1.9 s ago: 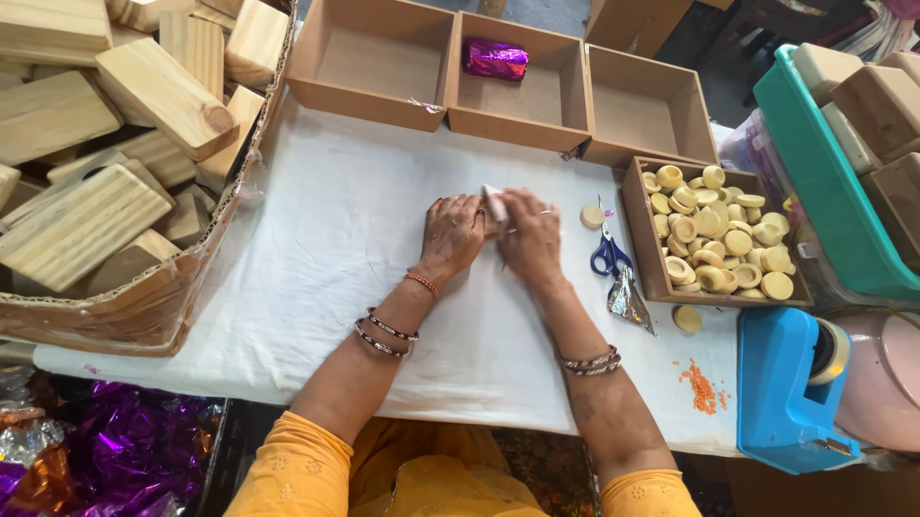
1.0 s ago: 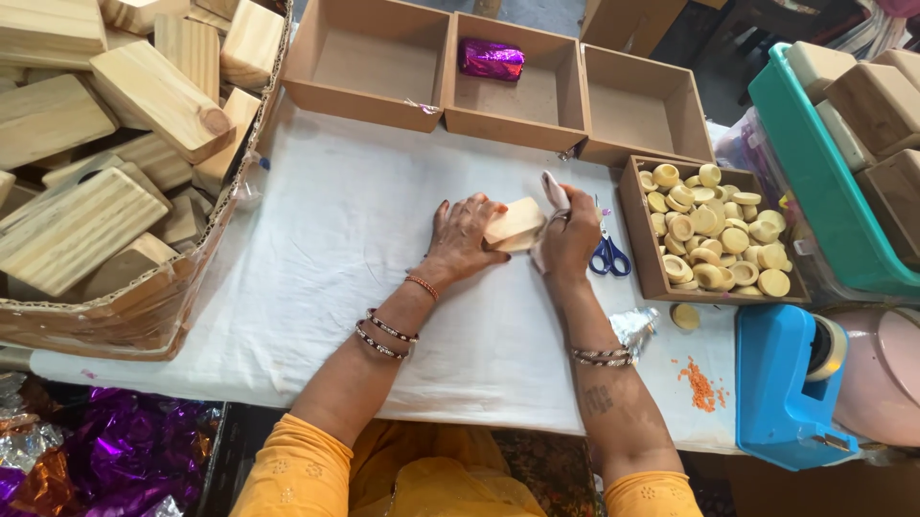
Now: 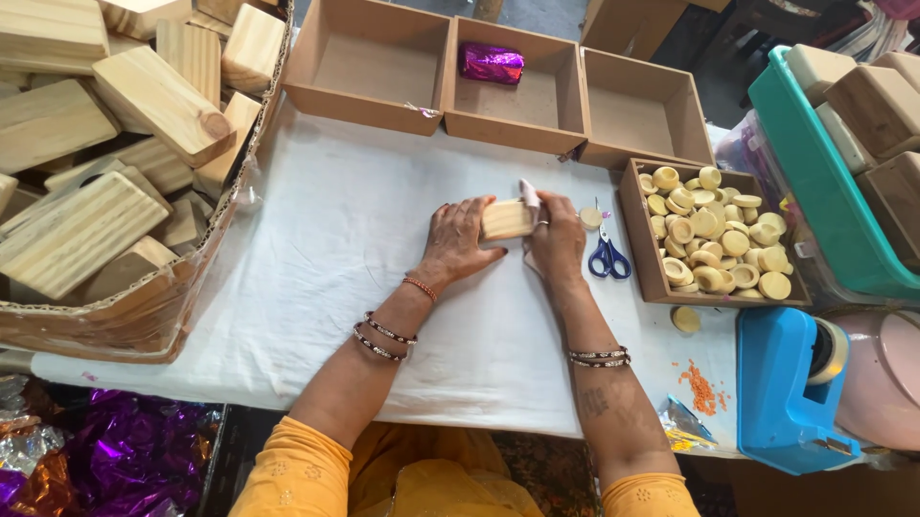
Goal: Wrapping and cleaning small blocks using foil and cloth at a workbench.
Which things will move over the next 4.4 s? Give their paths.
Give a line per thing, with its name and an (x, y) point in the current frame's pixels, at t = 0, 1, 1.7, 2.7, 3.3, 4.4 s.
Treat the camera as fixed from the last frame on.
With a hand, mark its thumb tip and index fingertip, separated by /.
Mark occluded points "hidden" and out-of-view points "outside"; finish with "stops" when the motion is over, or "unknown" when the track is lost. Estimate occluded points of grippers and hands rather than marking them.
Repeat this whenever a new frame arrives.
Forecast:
wooden block box with swivel lid: (503, 220) (486, 227) (491, 225) (490, 223) (486, 232) (500, 227)
pale pink cloth: (530, 204) (489, 211) (502, 216) (498, 200) (487, 210) (516, 197)
left hand: (502, 249)/(490, 196) (492, 218)/(487, 218) (499, 241)/(491, 212) (508, 238)/(497, 215) (500, 243)/(495, 214) (501, 253)/(491, 197)
right hand: (540, 212)/(536, 193) (504, 224)/(496, 198) (512, 208)/(508, 200) (520, 209)/(524, 189) (520, 218)/(518, 197) (540, 207)/(539, 192)

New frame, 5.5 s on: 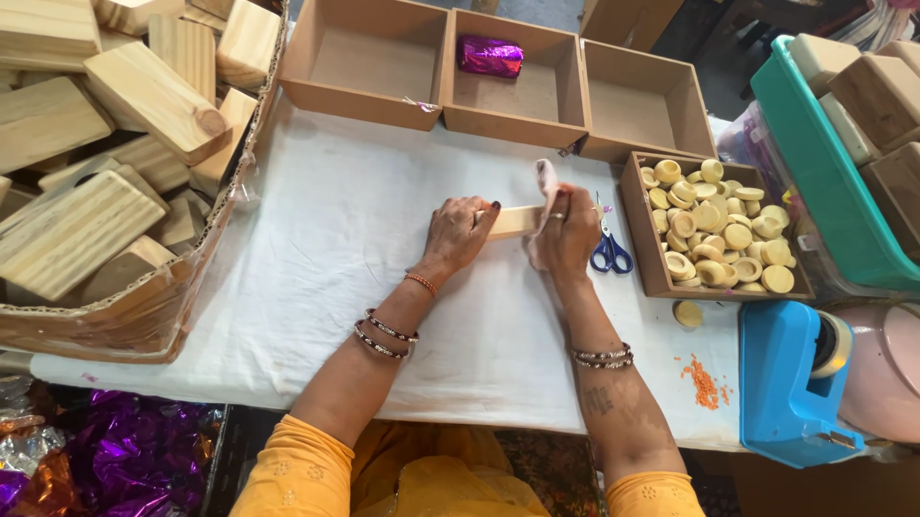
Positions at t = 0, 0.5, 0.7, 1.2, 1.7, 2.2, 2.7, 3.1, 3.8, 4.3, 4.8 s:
wooden block box with swivel lid: (512, 221) (510, 215) (509, 214) (510, 214) (500, 209) (500, 212) (484, 222) (507, 217) (486, 218) (494, 207) (483, 210)
pale pink cloth: (543, 205) (543, 214) (543, 199) (543, 206) (527, 197) (512, 195) (486, 204) (545, 195) (493, 200) (534, 203) (566, 221)
left hand: (500, 211)/(488, 215) (505, 234)/(493, 205) (507, 232)/(492, 206) (501, 223)/(486, 204) (499, 238)/(487, 188) (497, 207)/(493, 194) (497, 235)/(487, 200) (496, 215)/(484, 205) (503, 243)/(489, 192) (495, 204)/(462, 166) (462, 177)/(451, 168)
right hand: (565, 190)/(561, 191) (553, 195)/(550, 192) (560, 190)/(558, 183) (552, 203)/(550, 192) (537, 206)/(532, 187) (522, 203)/(519, 187) (509, 212)/(503, 193) (559, 194)/(557, 183) (524, 206)/(523, 183) (554, 198)/(557, 179) (490, 232)/(498, 191)

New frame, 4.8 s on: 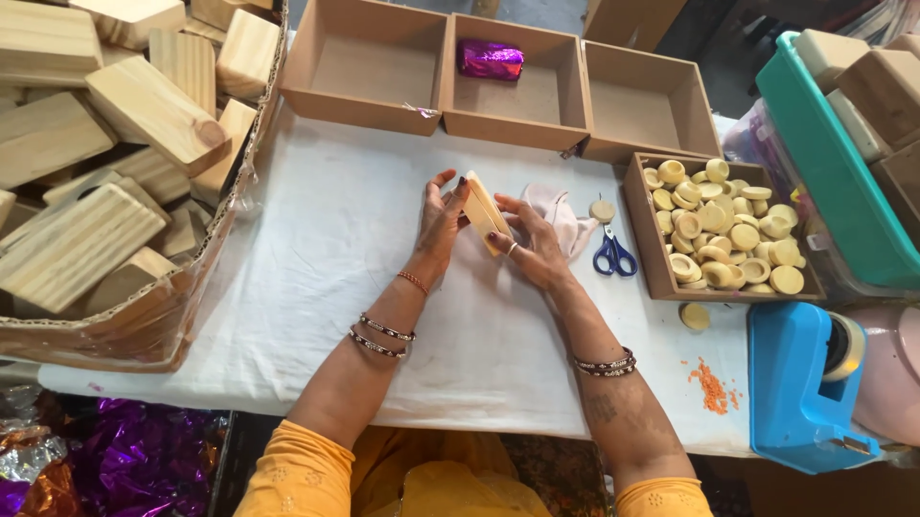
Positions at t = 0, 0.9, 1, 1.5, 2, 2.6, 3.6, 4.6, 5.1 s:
wooden block box with swivel lid: (484, 214) (493, 228) (490, 223) (491, 226) (497, 235) (494, 229) (476, 212) (494, 237) (475, 230)
small round wooden cup: (601, 210) (593, 195) (592, 194) (588, 187) (504, 221) (495, 219) (472, 206) (496, 226) hidden
small round wooden cup: hidden hidden hidden hidden hidden hidden (486, 226) (489, 260) hidden
left hand: (463, 182)/(452, 173) (479, 187)/(512, 201) (467, 185)/(502, 193) (484, 188)/(493, 192) (499, 197)/(502, 194) (486, 190)/(494, 195) (452, 177)/(469, 178) (487, 190)/(509, 191) (484, 189)/(472, 173)
right hand: (491, 237)/(500, 196) (558, 202)/(564, 186) (598, 203)/(601, 184) (586, 192)/(591, 188) (513, 209)/(519, 205) (635, 197)/(643, 189) (498, 233)/(491, 221) (532, 209)/(533, 199) (492, 234)/(498, 226)

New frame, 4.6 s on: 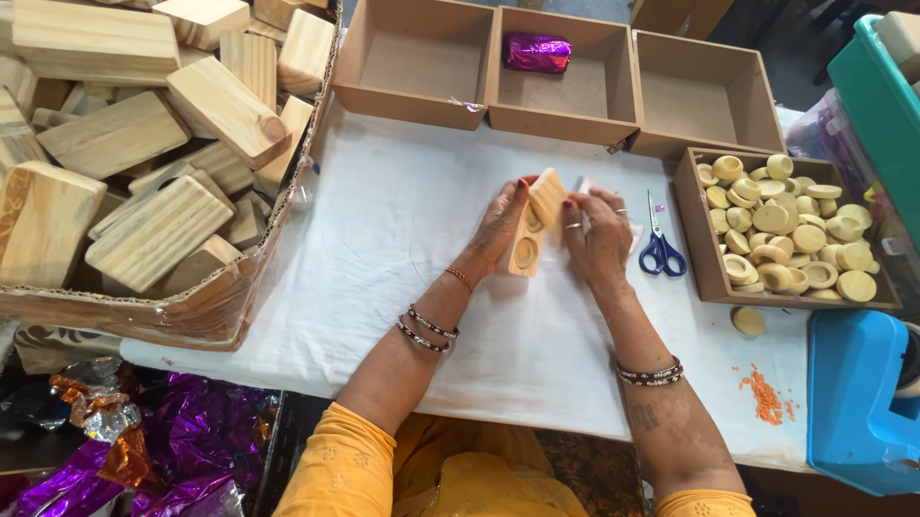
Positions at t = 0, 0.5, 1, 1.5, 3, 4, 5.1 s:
wooden block box with swivel lid: (530, 230) (511, 222) (528, 208) (542, 211) stops
left hand: (525, 183)/(547, 184) (522, 182)/(510, 166) (515, 199)/(510, 164) (536, 226)/(538, 191) (529, 205)/(520, 187) stops
right hand: (570, 202)/(572, 192) (528, 227)/(534, 219) (535, 227)/(552, 195) (551, 226)/(556, 188) (582, 231)/(585, 215) (756, 401)/(761, 395) (617, 461)/(607, 480)

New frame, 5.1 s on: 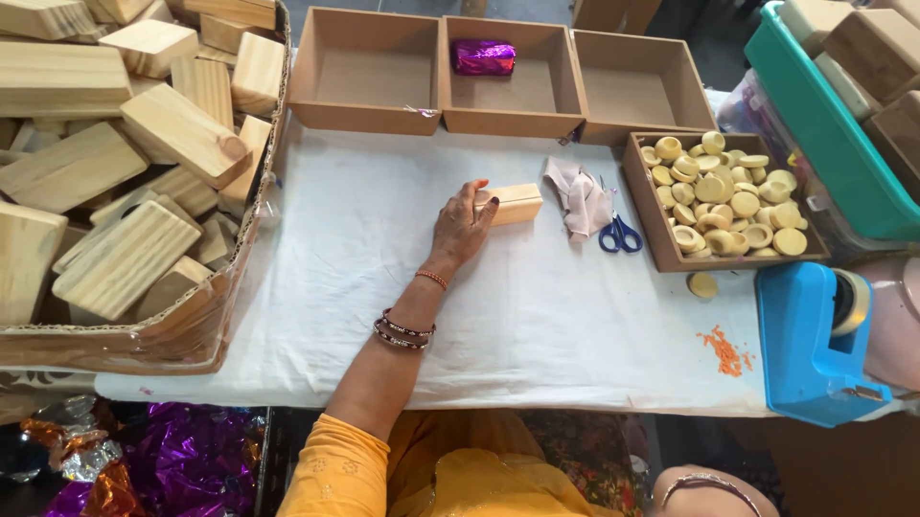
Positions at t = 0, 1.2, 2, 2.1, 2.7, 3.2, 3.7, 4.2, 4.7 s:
wooden block box with swivel lid: (507, 204) (509, 199) (501, 200) (498, 200) (489, 191) (491, 189) (488, 182) stops
left hand: (494, 202)/(484, 183) (497, 195)/(486, 181) (496, 214)/(484, 181) (494, 215)/(482, 179) (486, 215)/(441, 153) (346, 374)/(342, 327) outside outside outside

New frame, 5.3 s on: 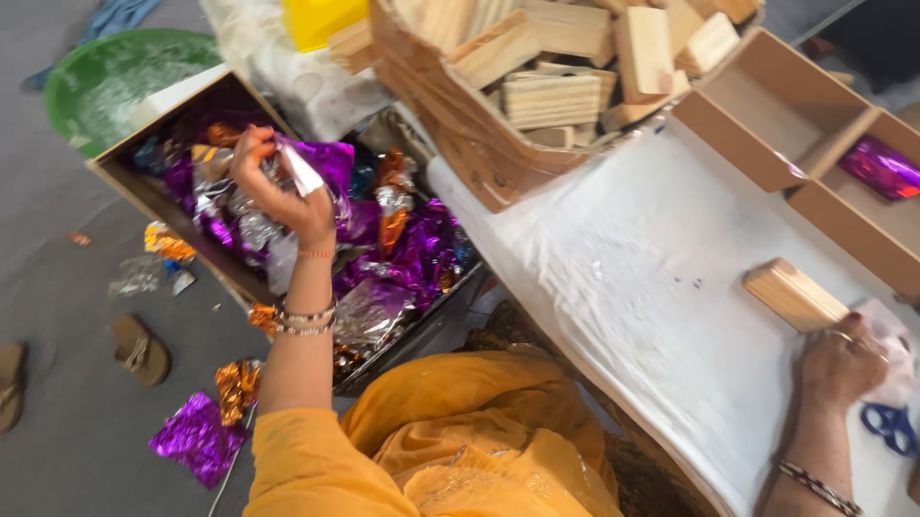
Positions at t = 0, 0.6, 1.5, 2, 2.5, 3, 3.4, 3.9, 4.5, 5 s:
wooden block box with swivel lid: (795, 297) (805, 311) outside outside stops
purple and silver foil sheet: (312, 168) (738, 308) (813, 281) (834, 318) (828, 319) (818, 275) (795, 319) (795, 313) (771, 287) (757, 274)
left hand: (290, 147)/(274, 147) (784, 264)/(792, 253) (786, 280)/(786, 274) (810, 334)/(797, 336) (807, 308)/(802, 301) (751, 238)/(753, 230) (775, 268)/(767, 264) (788, 281)/(763, 270) (748, 224)/(722, 225) (793, 310)/(810, 300)
right hand: (853, 330)/(836, 331) (784, 330)/(835, 315) (852, 349)/(901, 342) (806, 348)/(843, 331) (796, 357)/(802, 331) (833, 368)/(832, 352) (836, 351)/(842, 349) (748, 350)/(797, 323) (751, 350)/(793, 329) (748, 353)/(789, 329)

